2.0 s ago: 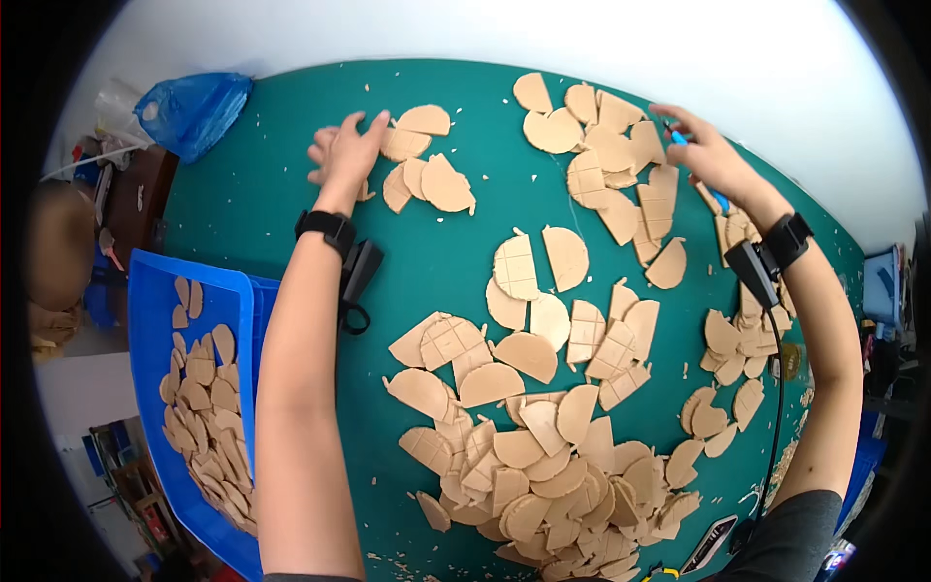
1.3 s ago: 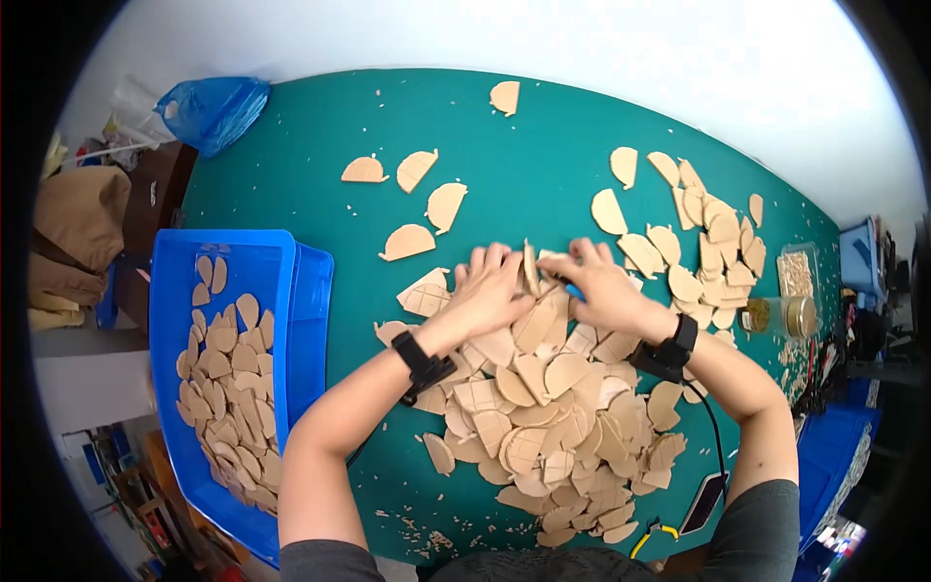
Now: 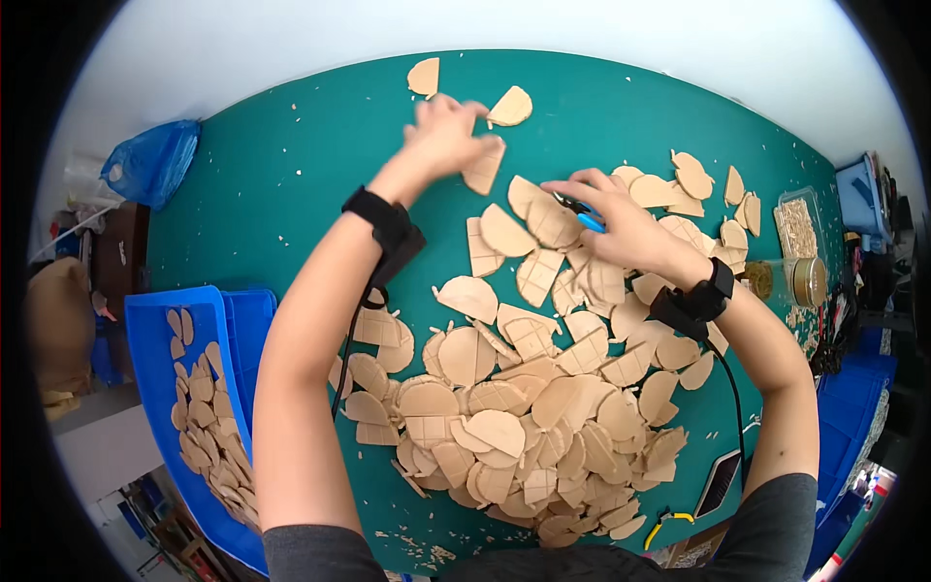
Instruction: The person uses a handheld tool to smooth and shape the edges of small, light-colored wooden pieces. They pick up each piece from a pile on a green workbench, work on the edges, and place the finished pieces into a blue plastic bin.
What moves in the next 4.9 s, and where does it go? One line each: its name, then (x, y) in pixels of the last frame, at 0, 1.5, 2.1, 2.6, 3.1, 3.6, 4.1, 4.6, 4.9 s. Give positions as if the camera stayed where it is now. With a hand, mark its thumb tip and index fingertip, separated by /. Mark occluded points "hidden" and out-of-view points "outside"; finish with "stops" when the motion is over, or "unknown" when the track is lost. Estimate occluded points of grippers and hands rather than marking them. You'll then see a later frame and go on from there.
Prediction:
blue-handled cutters: (583, 217) (723, 207) (695, 268) (671, 314) (554, 323) (671, 484) (643, 572) (642, 550) (632, 574)
pile of wooden pieces: (531, 400) (538, 405) (538, 405) (550, 389) (524, 383) (565, 405) (539, 378) stops
left hand: (496, 146)/(478, 115) (515, 192)/(501, 143) (483, 217)/(494, 173) (541, 305)/(556, 262) (529, 346)/(538, 307) (529, 424)/(544, 383) (536, 482)/(540, 468) (569, 464)/(579, 453) (582, 556)/(587, 527)
right hand: (591, 224)/(557, 185) (715, 221)/(726, 184) (717, 202)/(728, 193) (625, 301)/(627, 262) (552, 347)/(564, 321) (651, 505)/(661, 476) (652, 565)/(650, 558) (629, 556)/(630, 541) outside/(613, 566)

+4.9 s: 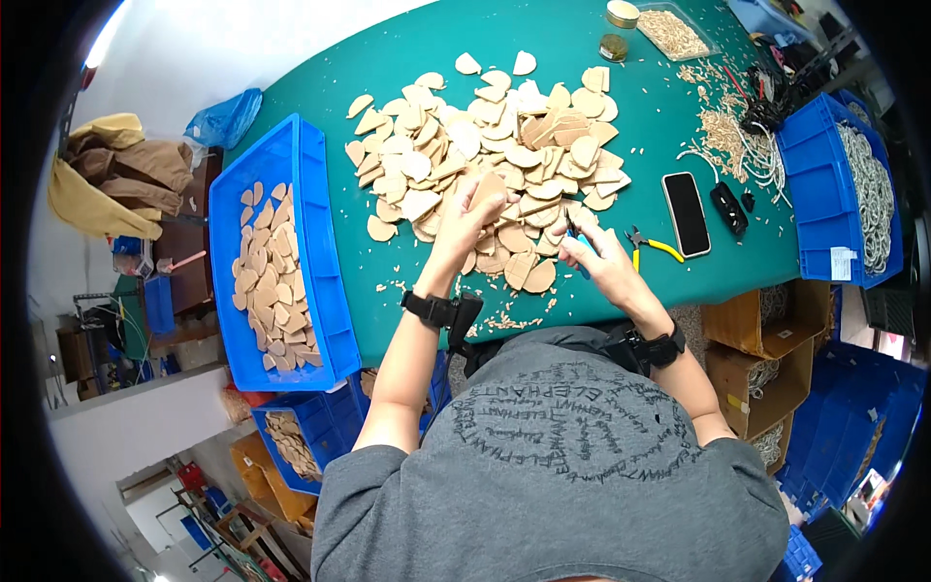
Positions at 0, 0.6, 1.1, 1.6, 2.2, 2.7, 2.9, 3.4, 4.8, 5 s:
blue-handled cutters: (583, 243) (517, 279) (494, 292) (488, 295) (558, 272) (575, 274) (587, 268) (580, 256) stops
half-round wooden piece: (489, 191) (469, 287) (440, 301) (435, 302) (287, 311) hidden hidden hidden hidden hidden
half-round wooden piece: hidden hidden hidden hidden hidden (476, 211) (467, 207) (494, 265) (516, 274) (516, 271)
left hand: (502, 194)/(503, 176) (467, 273)/(475, 258) (445, 288)/(447, 272) (437, 289)/(441, 273) (282, 292)/(279, 288) (485, 210)/(462, 192) (473, 217)/(455, 203) (463, 245)/(474, 229) (537, 268)/(536, 250) (534, 264)/(530, 247)
right hand: (564, 244)/(558, 237) (490, 293)/(495, 267) (472, 306)/(476, 285) (463, 305)/(471, 288) (533, 278)/(540, 266) (551, 280)/(557, 264) (566, 276)/(571, 260) (560, 269)/(560, 251) (559, 274)/(552, 252) (555, 273)/(550, 254)

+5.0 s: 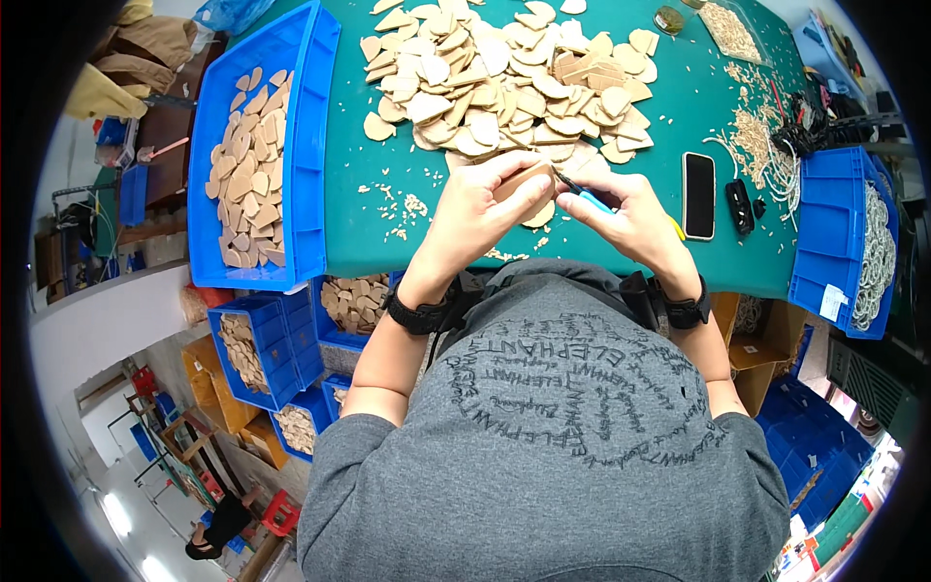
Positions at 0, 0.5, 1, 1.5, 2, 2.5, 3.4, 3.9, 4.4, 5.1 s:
blue-handled cutters: (589, 196) (586, 196) (612, 190) (601, 196) (587, 196) (595, 181) (593, 176) (611, 185) (590, 202) (584, 198)
half-round wooden piece: (525, 189) (526, 189) (321, 165) hidden hidden hidden hidden hidden hidden hidden
half-round wooden piece: hidden hidden hidden (484, 127) (522, 144) (529, 155) (527, 154) hidden hidden hidden
half-round wooden piece: hidden hidden hidden hidden hidden hidden hidden (487, 160) (506, 170) (526, 192)
left hand: (549, 186)/(547, 168) (549, 185)/(543, 166) (322, 149)/(321, 140) (502, 128)/(481, 131) (525, 141)/(518, 127) (535, 157)/(528, 130) (536, 157)/(527, 132) (300, 151)/(271, 164) (521, 161)/(521, 157) (551, 182)/(548, 193)
right hand: (565, 204)/(563, 183) (558, 206)/(562, 188) (584, 193)/(586, 185) (576, 199)/(578, 185) (562, 198)/(566, 175) (568, 182)/(570, 159) (564, 175)/(567, 163) (587, 182)/(588, 183) (567, 204)/(573, 190) (562, 206)/(563, 178)

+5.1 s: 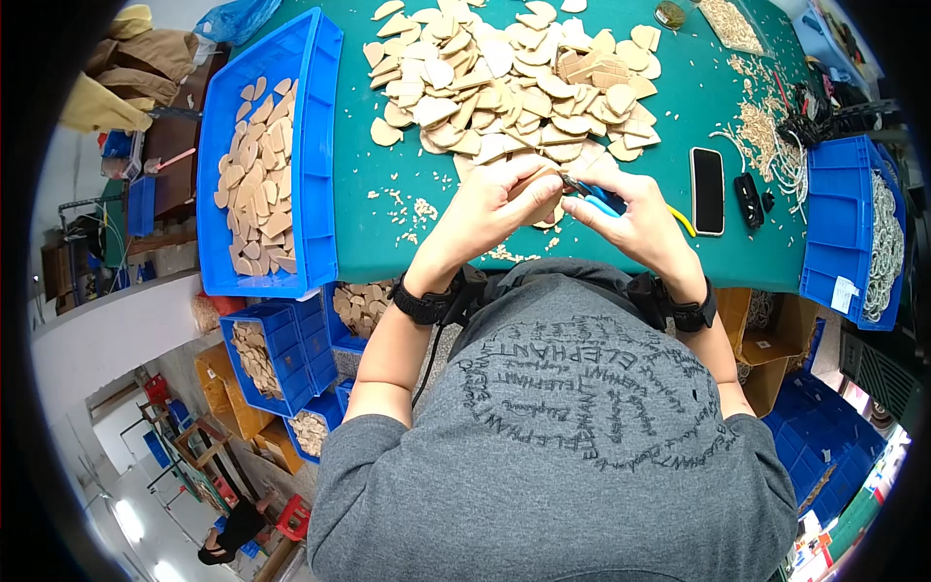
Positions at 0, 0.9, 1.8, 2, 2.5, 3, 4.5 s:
half-round wooden piece: (535, 194) (515, 195) hidden hidden hidden hidden hidden
half-round wooden piece: hidden hidden (454, 146) (463, 145) (531, 170) (537, 178) hidden
left hand: (559, 183)/(557, 193) (519, 173)/(525, 178) (471, 153)/(460, 143) (461, 137)/(456, 132) (545, 156)/(546, 146) (559, 175)/(551, 155) (490, 175)/(478, 150)
right hand: (572, 206)/(572, 178) (569, 201)/(575, 187) (583, 201)/(590, 188) (573, 199)/(580, 184) (568, 191)/(578, 174) (570, 192)/(577, 174) (581, 198)/(587, 191)

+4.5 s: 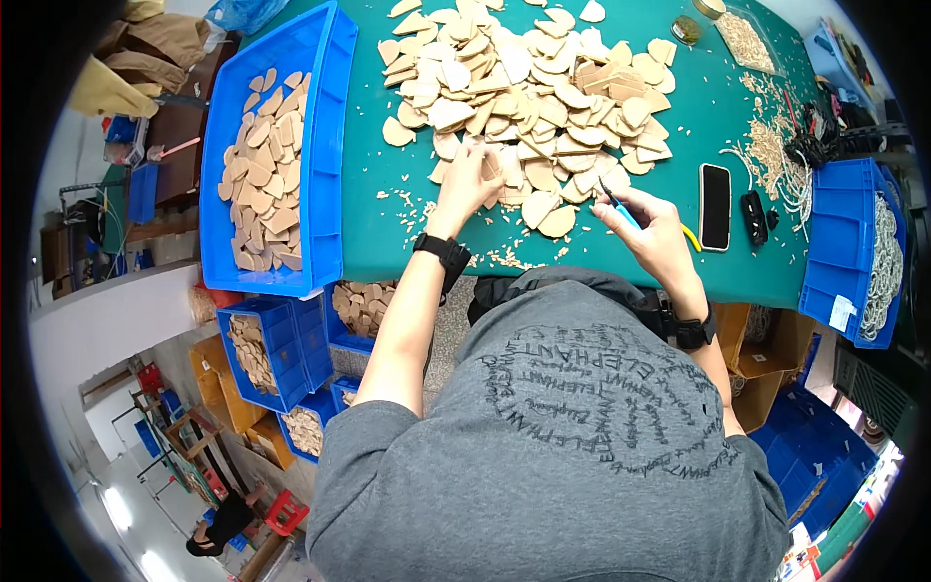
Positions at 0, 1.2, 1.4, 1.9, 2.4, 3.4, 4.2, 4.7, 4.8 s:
blue-handled cutters: (621, 210) (605, 200) (604, 197) (619, 197) (604, 205) stops
half-round wooden piece: (496, 164) (543, 186) (538, 190) hidden hidden hidden hidden hidden hidden
half-round wooden piece: hidden (446, 174) (446, 174) (446, 174) (468, 176) (548, 195) stops
left hand: (500, 182)/(488, 157) (554, 183)/(551, 160) (547, 183)/(544, 162) (433, 163)/(404, 153) (478, 181)/(449, 172) (559, 187)/(548, 169) stops
right hand: (596, 212)/(601, 204) (576, 204)/(582, 191) (578, 199)/(585, 191) (594, 196)/(597, 195) (579, 210)/(586, 197) stops

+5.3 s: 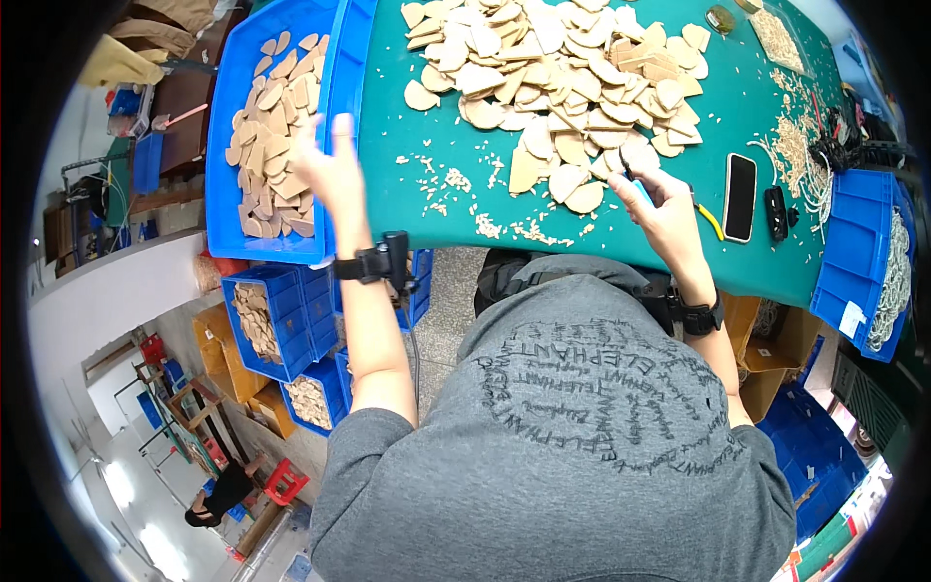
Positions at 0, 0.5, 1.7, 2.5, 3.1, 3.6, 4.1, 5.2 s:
blue-handled cutters: (639, 188) (590, 193) (527, 185) (617, 187) (593, 176) (585, 169) (573, 161) (600, 162)
half-round wooden piece: (525, 169) (515, 170) (418, 191) hidden hidden hidden hidden hidden
half-round wooden piece: hidden hidden hidden (479, 111) (488, 160) (520, 154) (506, 155) hidden
left hand: (348, 124)/(320, 132) (524, 159)/(526, 152) (474, 172)/(478, 154) (489, 108)/(458, 106) (479, 121)/(502, 146) (530, 146)/(528, 119) (519, 149)/(519, 125) (491, 91)/(489, 74)
right hand: (611, 182)/(615, 179) (564, 195)/(575, 173) (499, 191)/(512, 176) (591, 185)/(597, 174) (562, 184)/(565, 165) (554, 174)/(558, 147) (545, 166)/(551, 154) (571, 159)/(580, 152)

